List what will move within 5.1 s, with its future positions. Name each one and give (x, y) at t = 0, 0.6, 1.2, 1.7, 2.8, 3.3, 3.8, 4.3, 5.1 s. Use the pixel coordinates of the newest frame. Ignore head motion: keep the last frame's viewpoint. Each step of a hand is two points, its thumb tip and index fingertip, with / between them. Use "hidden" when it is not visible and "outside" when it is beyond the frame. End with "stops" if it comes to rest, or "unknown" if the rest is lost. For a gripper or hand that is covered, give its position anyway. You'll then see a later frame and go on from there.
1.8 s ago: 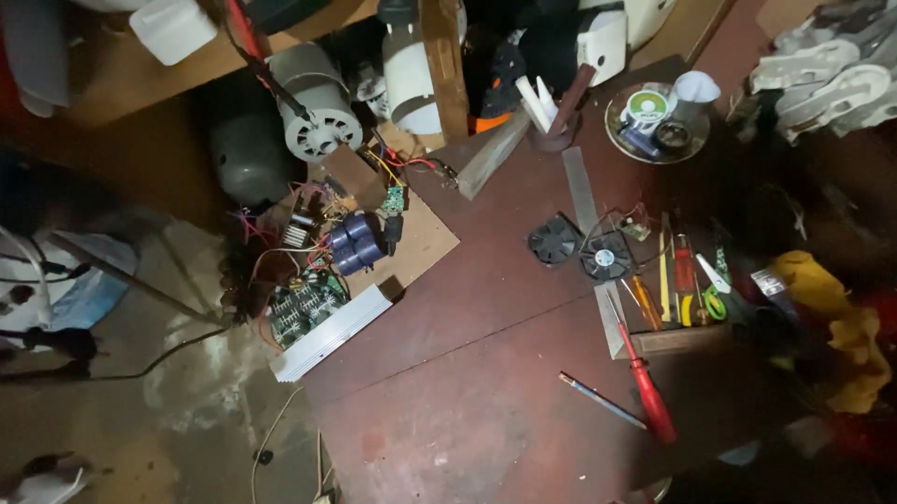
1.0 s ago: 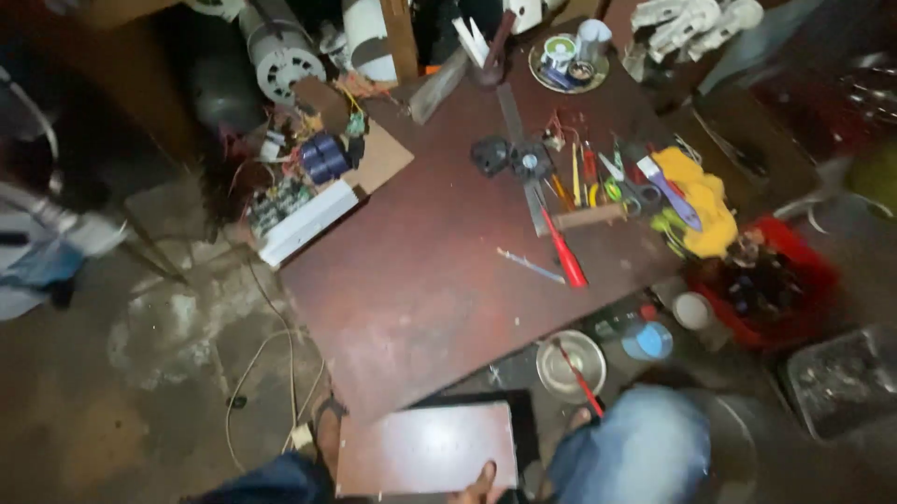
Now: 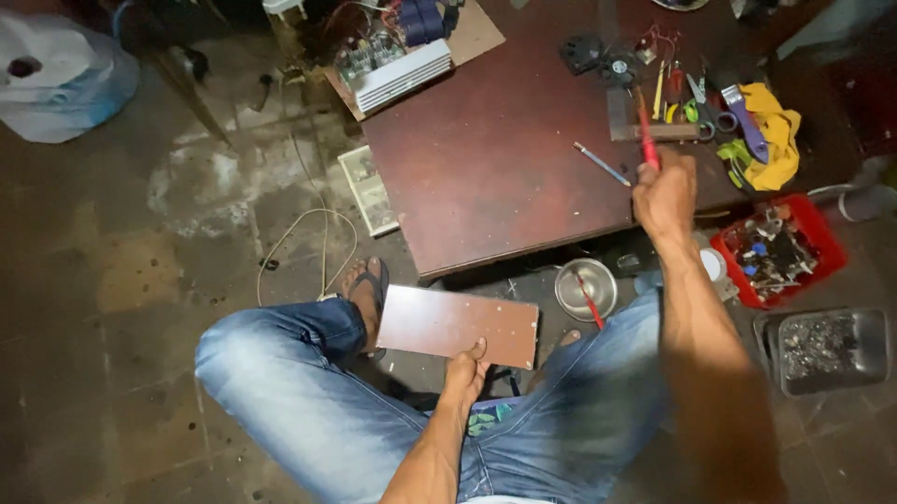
large red-handled screwdriver: (646, 137) (524, 343) hidden hidden hidden hidden hidden hidden hidden
left hand: (489, 334)/(479, 329) (493, 332)/(482, 329) (498, 330)/(481, 330) (497, 317)/(493, 326) (498, 324)/(484, 323) (498, 326)/(487, 322) (496, 328)/(489, 322) (484, 334)/(485, 327) (495, 329)/(486, 322)
right hand: (647, 168)/(654, 153) (531, 367)/(523, 340) (515, 349)/(528, 376) (531, 336)/(541, 347) (511, 340)/(521, 346) (492, 342)/(511, 346) (518, 344)/(525, 347) (510, 326)/(514, 328) (505, 335)/(515, 338)

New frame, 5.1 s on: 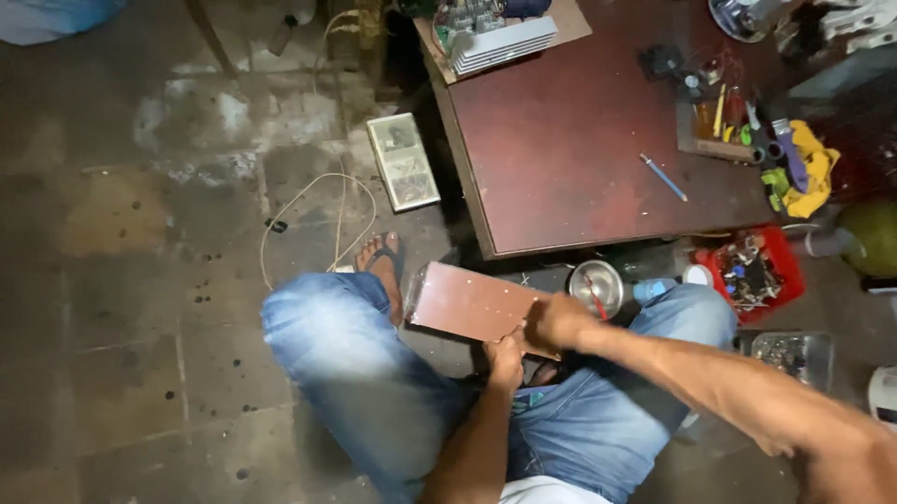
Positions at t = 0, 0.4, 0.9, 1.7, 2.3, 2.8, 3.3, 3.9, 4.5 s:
left hand: (524, 322)/(511, 314) (513, 324)/(511, 325) (519, 321)/(496, 323) (527, 338)/(502, 339) (538, 327)/(511, 325) (534, 328)/(504, 327) (528, 317)/(520, 328) (535, 325)/(512, 324) (536, 325)/(522, 321)
right hand: (539, 328)/(547, 332) (526, 326)/(537, 334) (528, 332)/(532, 341) (569, 348)/(567, 355) (560, 347)/(563, 356) (558, 342)/(558, 338) (549, 334)/(562, 342) (550, 327)/(556, 332) (550, 351)/(554, 353)

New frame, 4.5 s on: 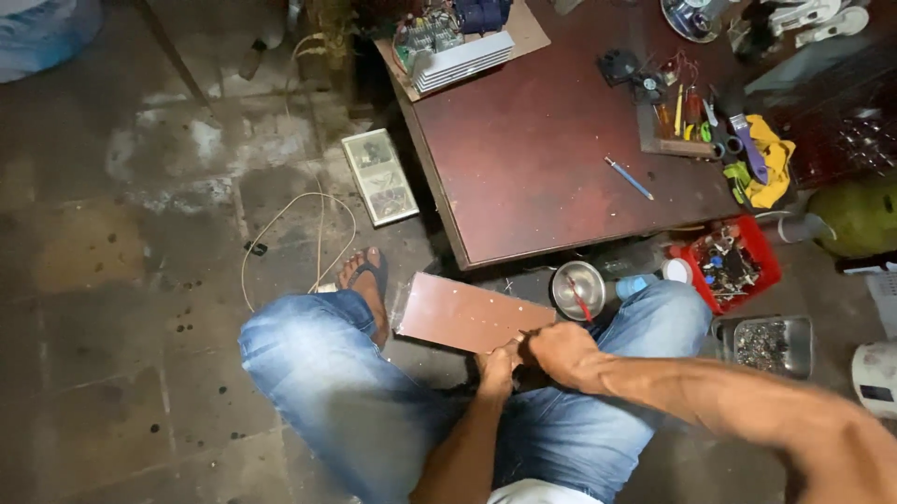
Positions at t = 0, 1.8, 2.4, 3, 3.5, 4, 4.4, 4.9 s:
left hand: (524, 328)/(511, 325) (518, 336)/(505, 331) (522, 334)/(493, 338) (530, 335)/(503, 329) (530, 334)/(498, 334) (529, 331)/(518, 326) (534, 326)/(522, 329) (535, 334)/(522, 339)
right hand: (540, 353)/(544, 355) (540, 330)/(542, 348) (566, 347)/(576, 353) (561, 349)/(561, 358) (561, 348)/(562, 359) (561, 336)/(567, 347) (561, 333)/(563, 339) (555, 348)/(564, 353)

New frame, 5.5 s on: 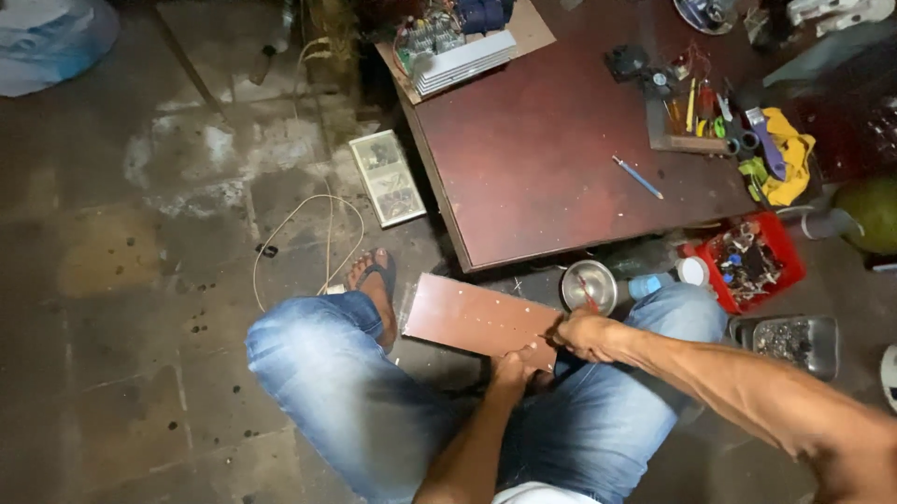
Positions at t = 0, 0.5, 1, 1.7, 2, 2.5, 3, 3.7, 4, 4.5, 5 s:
large red-handled screwdriver: (549, 337) (549, 339) (549, 340) (552, 346) (548, 342) (549, 343) (552, 345) (527, 339) (523, 335) stops
left hand: (540, 339)/(520, 331) (537, 343)/(530, 343) (528, 335)/(524, 335) (537, 340)/(507, 341) (533, 344)/(504, 343) (538, 342)/(509, 344) (534, 353)/(507, 348) (505, 344)/(481, 342) (501, 349)/(477, 347) (500, 346)/(481, 346) (501, 341)/(482, 340)
right hand: (557, 338)/(568, 347) (565, 349)/(568, 356) (567, 358)/(571, 360) (559, 353)/(565, 362) (562, 353)/(567, 362) (566, 357)/(568, 363) (578, 353)/(583, 351) (542, 352)/(539, 351) (538, 351)/(532, 344) stops

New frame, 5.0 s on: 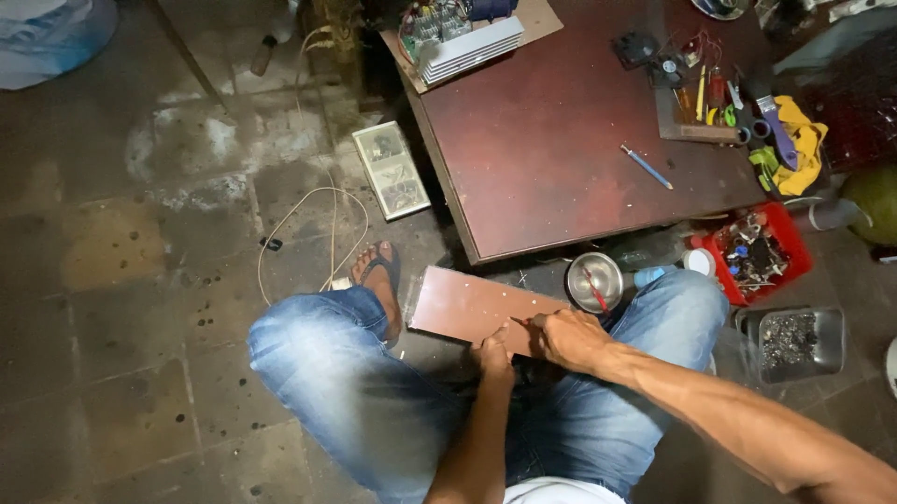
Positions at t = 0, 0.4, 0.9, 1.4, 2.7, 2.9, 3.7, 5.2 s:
left hand: (505, 332)/(487, 332) (509, 329)/(486, 335) (509, 323)/(487, 332) (510, 316)/(492, 327) (504, 315)/(501, 325) (513, 310)/(503, 321) (498, 315)/(484, 326) (494, 317)/(478, 332)
right hand: (539, 338)/(536, 334) (540, 342)/(543, 345) (536, 337)/(543, 339) (531, 332)/(535, 341) (526, 319)/(538, 325) (533, 333)/(545, 338) (525, 322)/(536, 331) (529, 339)/(524, 340)

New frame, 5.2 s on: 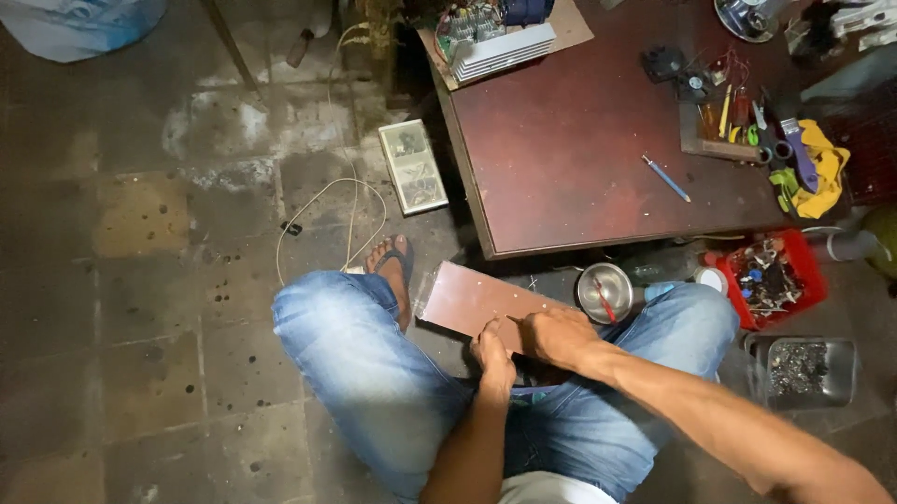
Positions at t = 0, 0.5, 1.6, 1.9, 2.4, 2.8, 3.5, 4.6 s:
left hand: (503, 313)/(485, 328) (505, 322)/(498, 326) (505, 323)/(500, 325) (508, 323)/(503, 320) (505, 320)/(497, 325) (490, 298)/(480, 319) (476, 316)/(476, 334) (463, 308)/(468, 326)
right hand: (536, 336)/(531, 337) (537, 328)/(540, 341) (518, 324)/(526, 330) (522, 331)/(531, 341) (524, 320)/(526, 325) (525, 335)/(530, 340) (528, 327)/(540, 339) (517, 331)/(519, 336)

